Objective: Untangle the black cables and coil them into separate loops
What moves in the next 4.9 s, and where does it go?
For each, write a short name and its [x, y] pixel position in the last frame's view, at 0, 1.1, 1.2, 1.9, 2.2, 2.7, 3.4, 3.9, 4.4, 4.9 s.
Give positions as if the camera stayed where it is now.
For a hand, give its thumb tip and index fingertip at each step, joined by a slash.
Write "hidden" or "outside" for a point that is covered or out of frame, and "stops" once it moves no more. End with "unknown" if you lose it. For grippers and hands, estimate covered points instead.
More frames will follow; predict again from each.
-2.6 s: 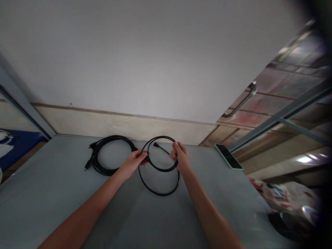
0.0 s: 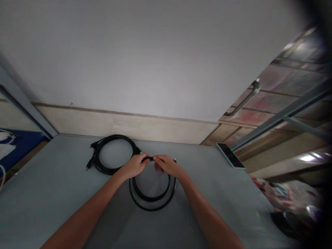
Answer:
black HDMI cable: [153, 185] [153, 184] [154, 179] [154, 174] [154, 169] [155, 166] [154, 167] [155, 162] [150, 160] [127, 146]
left hand: [150, 159]/[151, 159] [150, 155]/[149, 159] [149, 154]/[147, 158] [144, 148]/[140, 155] [144, 151]/[139, 156] [141, 146]/[140, 149] [143, 146]/[140, 156] [139, 145]/[141, 145] [134, 141]/[136, 139] [114, 136]/[118, 135]
right hand: [155, 157]/[155, 166] [159, 154]/[157, 160] [161, 151]/[160, 157] [168, 149]/[167, 154] [171, 147]/[173, 154] [169, 148]/[170, 147] [172, 143]/[170, 154] [173, 145]/[169, 140] [167, 148]/[164, 141] [146, 147]/[142, 146]

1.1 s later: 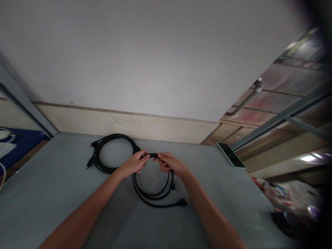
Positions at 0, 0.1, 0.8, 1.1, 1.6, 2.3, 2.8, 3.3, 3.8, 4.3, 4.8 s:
black HDMI cable: [154, 183] [155, 178] [155, 174] [154, 169] [156, 166] [154, 166] [155, 162] [151, 160] [128, 146] [118, 149] hidden
left hand: [150, 155]/[149, 158] [150, 154]/[148, 158] [145, 148]/[141, 155] [144, 150]/[139, 155] [141, 145]/[140, 149] [143, 145]/[140, 156] [139, 144]/[141, 145] [134, 141]/[136, 138] [114, 136]/[118, 135] [105, 139]/[108, 138] [104, 147]/[108, 136]
right hand: [159, 153]/[157, 159] [162, 150]/[161, 157] [169, 149]/[168, 154] [172, 147]/[174, 154] [170, 148]/[170, 147] [173, 143]/[171, 153] [174, 145]/[170, 140] [168, 148]/[164, 140] [146, 147]/[143, 145] [134, 145]/[133, 145] [127, 146]/[132, 137]

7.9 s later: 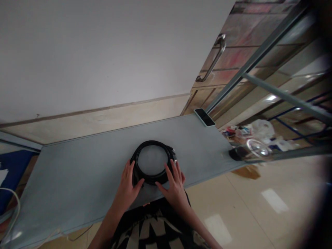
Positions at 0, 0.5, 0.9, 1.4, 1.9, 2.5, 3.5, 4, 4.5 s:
bundle of coiled black cables: [153, 163] [154, 161] [163, 150] [172, 130] [172, 129] [173, 129] [173, 129] [172, 131] [175, 129]
left hand: [141, 178]/[134, 162] [125, 172]/[121, 162] [134, 167]/[134, 158] [136, 164]/[138, 157] [136, 164]/[138, 157] [136, 165]/[138, 158] [135, 168]/[138, 163] stops
right hand: [159, 181]/[163, 166] [155, 181]/[153, 175] [163, 167]/[161, 162] [170, 142]/[169, 139] [171, 140]/[170, 137] [161, 152]/[160, 146] [147, 144]/[148, 137] [146, 140]/[148, 136] [177, 118]/[177, 116]

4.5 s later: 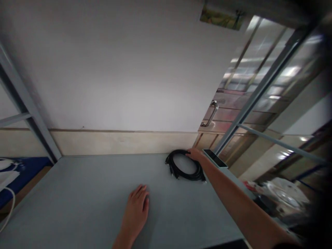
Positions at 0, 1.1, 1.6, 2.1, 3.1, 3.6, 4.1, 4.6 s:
black HDMI cable: hidden [191, 140] [164, 175] [149, 173] [155, 167] [153, 166] [152, 166] [154, 177]
left hand: [146, 198]/[150, 194] [147, 198]/[150, 194] [137, 162]/[148, 163] [132, 161]/[135, 158] [111, 181]/[114, 184] [123, 159]/[125, 157] [130, 171]/[133, 167] [123, 189]/[129, 191]
right hand: [187, 153]/[188, 152] [200, 129]/[198, 128] [173, 144]/[171, 146] [159, 157]/[157, 156] [166, 156]/[165, 157] [164, 155]/[161, 153] [161, 155]/[160, 151] [160, 162]/[158, 165]

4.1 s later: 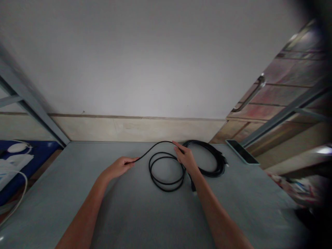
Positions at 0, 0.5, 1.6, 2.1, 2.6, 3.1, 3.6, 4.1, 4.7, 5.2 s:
black HDMI cable: [162, 159] [164, 173] [161, 165] [168, 161] [167, 160] [164, 161] [155, 147] [151, 139] [156, 135] [156, 137]
left hand: [137, 164]/[140, 158] [128, 186]/[135, 186] [113, 143]/[114, 150] [109, 146]/[111, 150] [118, 150]/[116, 148] [144, 161]/[146, 153] [122, 148]/[124, 145] [103, 144]/[104, 142] [109, 145]/[109, 139] [128, 160]/[125, 154]
right hand: [174, 148]/[173, 142] [173, 156]/[170, 158] [171, 158]/[169, 161] [181, 153]/[177, 153] [178, 152]/[176, 151] [174, 158]/[173, 159] [180, 152]/[175, 149] [174, 150]/[171, 147] stops

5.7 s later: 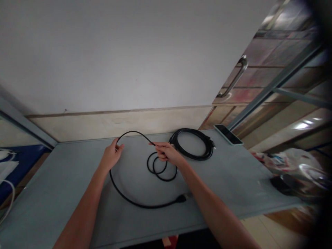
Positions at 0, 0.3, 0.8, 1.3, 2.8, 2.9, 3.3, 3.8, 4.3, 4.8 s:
black HDMI cable: [139, 133] [139, 141] [130, 144] [123, 138] [111, 142] [111, 142] [125, 144] [117, 138] [118, 136] [123, 143]
left hand: [124, 144]/[121, 139] [124, 145]/[119, 132] [127, 146]/[130, 146] [107, 142]/[108, 144] [132, 151]/[134, 146] [130, 149]/[132, 143] [122, 146]/[124, 146] unknown
right hand: [155, 147]/[150, 145] [151, 152]/[145, 149] [155, 145]/[153, 147] [167, 137]/[164, 134] [157, 144]/[153, 144] [156, 145]/[153, 145] [162, 143]/[161, 144] [177, 135]/[179, 137] [176, 135]/[174, 133] [169, 139]/[167, 139]

